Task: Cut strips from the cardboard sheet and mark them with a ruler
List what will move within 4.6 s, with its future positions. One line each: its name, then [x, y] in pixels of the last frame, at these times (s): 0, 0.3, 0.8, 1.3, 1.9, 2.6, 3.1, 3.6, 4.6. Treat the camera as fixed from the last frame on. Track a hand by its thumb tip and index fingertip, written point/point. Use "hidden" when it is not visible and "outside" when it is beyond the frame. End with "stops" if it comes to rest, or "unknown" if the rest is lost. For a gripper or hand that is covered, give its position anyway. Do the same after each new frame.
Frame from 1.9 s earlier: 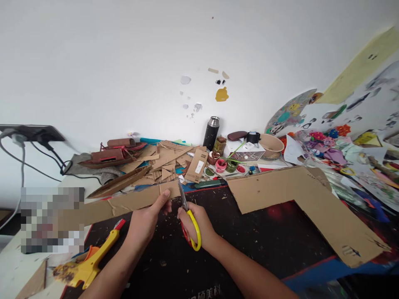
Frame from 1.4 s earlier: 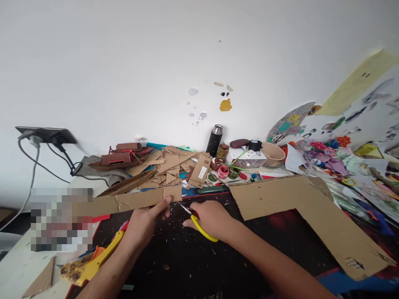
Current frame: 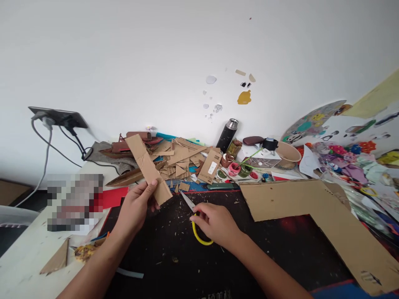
long brown cardboard strip: [148, 169] [149, 170] [151, 171] [173, 179] [168, 178] [156, 163] [155, 161] [160, 164] [158, 165]
scissors with yellow and red handles: [198, 216] [198, 216] [197, 219] [195, 216] [200, 217] [196, 222] [189, 223] stops
left hand: [160, 180]/[159, 190] [161, 181]/[161, 193] [162, 181]/[164, 189] [181, 192]/[184, 196] [177, 190]/[180, 193] [169, 176]/[167, 186] [167, 174]/[166, 184] [170, 178]/[167, 189] [171, 178]/[169, 185]
right hand: [192, 218]/[192, 215] [201, 227]/[198, 214] [196, 227]/[199, 221] [195, 215]/[191, 212] [209, 211]/[181, 210] [189, 217]/[178, 218] [174, 222]/[169, 220] [175, 221]/[170, 224] [175, 222]/[172, 225]

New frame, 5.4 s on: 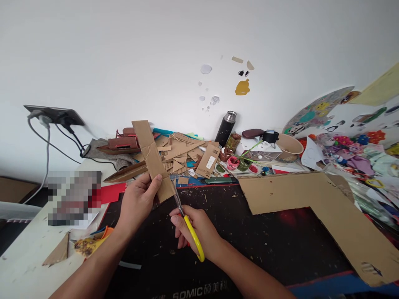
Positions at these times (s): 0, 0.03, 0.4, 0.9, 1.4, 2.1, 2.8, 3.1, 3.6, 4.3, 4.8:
long brown cardboard strip: [153, 161] [153, 161] [153, 161] [152, 162] [153, 162] [156, 163] [157, 166] [159, 168] [165, 172] [168, 172] [173, 174]
scissors with yellow and red handles: [185, 218] [185, 218] [185, 217] [185, 217] [185, 217] [187, 218] [187, 218] [190, 216] [195, 211] [189, 216] [186, 222]
left hand: [166, 174]/[165, 181] [166, 175]/[165, 181] [165, 175]/[164, 182] [163, 174]/[162, 183] [165, 176]/[164, 181] [167, 177]/[166, 185] [168, 179]/[168, 188] [168, 180]/[168, 188] [174, 182]/[174, 188] [176, 186]/[175, 190] [178, 189]/[179, 196]
right hand: [170, 215]/[169, 221] [170, 215]/[168, 221] [171, 216]/[169, 221] [171, 215]/[170, 219] [170, 216]/[170, 221] [170, 216]/[176, 224] [170, 216]/[175, 224] [178, 215]/[175, 217] [182, 208]/[179, 214] [172, 215]/[177, 224] [167, 220]/[176, 231]

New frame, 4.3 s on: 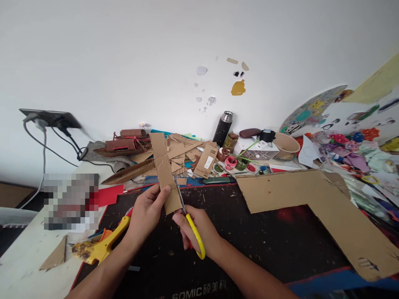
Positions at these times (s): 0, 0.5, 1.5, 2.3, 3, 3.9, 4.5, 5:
long brown cardboard strip: [165, 173] [170, 175] [166, 175] [167, 174] [114, 160] [120, 164] [137, 162] [131, 163]
scissors with yellow and red handles: [188, 216] [185, 223] [198, 214] [207, 209] [203, 216] stops
clear plastic ruler: hidden hidden hidden hidden hidden [168, 185] [183, 194] [182, 185]
left hand: [173, 186]/[173, 191] [176, 190]/[177, 197] [175, 188]/[177, 188] [177, 187]/[178, 191] [132, 171]/[133, 176] [132, 174]/[139, 177] [145, 176]/[151, 178] [146, 176]/[152, 177]
right hand: [170, 215]/[176, 224] [165, 221]/[174, 231] [185, 218]/[191, 217] [206, 205]/[206, 203] [177, 197]/[179, 195] [173, 179]/[174, 177] [194, 192]/[199, 196] [189, 186]/[187, 192]

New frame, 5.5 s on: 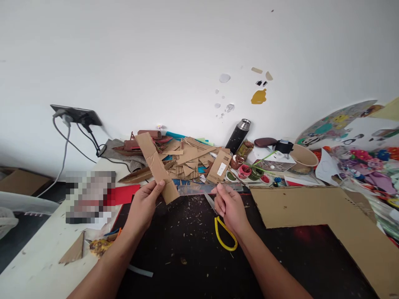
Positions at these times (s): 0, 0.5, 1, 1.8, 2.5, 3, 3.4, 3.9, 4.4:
long brown cardboard strip: [157, 168] [167, 173] [169, 173] [170, 173] [170, 173] [170, 173] [155, 166] [130, 158] [145, 164]
clear plastic ruler: [203, 189] [199, 195] [193, 198] [193, 198] [194, 198] [194, 198] [195, 195] [186, 183] [189, 185]
left hand: [166, 180]/[170, 183] [173, 184]/[178, 191] [174, 185]/[177, 195] [173, 186]/[178, 195] [173, 185]/[177, 194] [174, 185]/[176, 195] [160, 180]/[163, 187] [147, 176]/[151, 183] [156, 178]/[156, 188]
right hand: [218, 183]/[212, 194] [210, 188]/[207, 199] [206, 189]/[204, 202] [205, 190]/[205, 203] [205, 190]/[203, 204] [206, 191]/[203, 203] [209, 187]/[206, 200] [196, 174]/[191, 185] [219, 218]/[218, 209]

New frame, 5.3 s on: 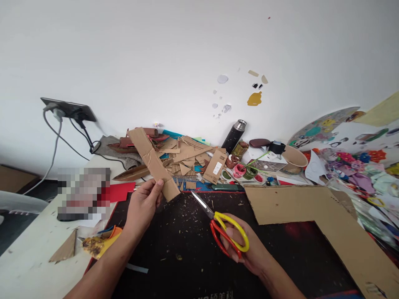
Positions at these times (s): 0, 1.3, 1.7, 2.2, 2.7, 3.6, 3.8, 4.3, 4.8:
scissors with yellow and red handles: [217, 221] [193, 218] [187, 219] stops
left hand: [165, 179]/[162, 194] [157, 177]/[154, 192] [161, 181]/[157, 195] [162, 182]/[158, 195] [163, 182]/[158, 196] [162, 182]/[161, 194] stops
right hand: [225, 227]/[213, 221] [183, 220]/[176, 218] [175, 219]/[171, 220] [174, 221]/[172, 223] [174, 220]/[172, 224] [174, 219]/[178, 227] [174, 220]/[179, 227] [173, 220]/[180, 227] [178, 220]/[182, 226]

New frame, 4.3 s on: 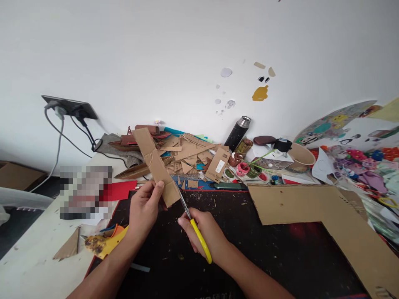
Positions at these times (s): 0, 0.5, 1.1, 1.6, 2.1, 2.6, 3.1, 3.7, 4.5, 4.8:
long brown cardboard strip: [156, 166] [157, 167] [154, 165] [156, 166] [158, 166] [160, 168] [161, 168] [162, 169] [169, 173] [170, 174]
left hand: [163, 182]/[163, 194] [163, 182]/[163, 194] [162, 182]/[162, 196] [162, 182]/[161, 195] [164, 183]/[162, 196] [166, 183]/[164, 197] [167, 183]/[166, 195] [169, 183]/[165, 198] [174, 189]/[170, 203] [176, 189]/[173, 201]
right hand: [173, 220]/[182, 227] [179, 220]/[183, 225] [171, 231]/[177, 223] [174, 223]/[178, 225] [175, 223]/[179, 227] [176, 220]/[182, 230] [179, 220]/[186, 232] [173, 245]/[178, 225] [176, 223]/[182, 228] [176, 224]/[184, 230]

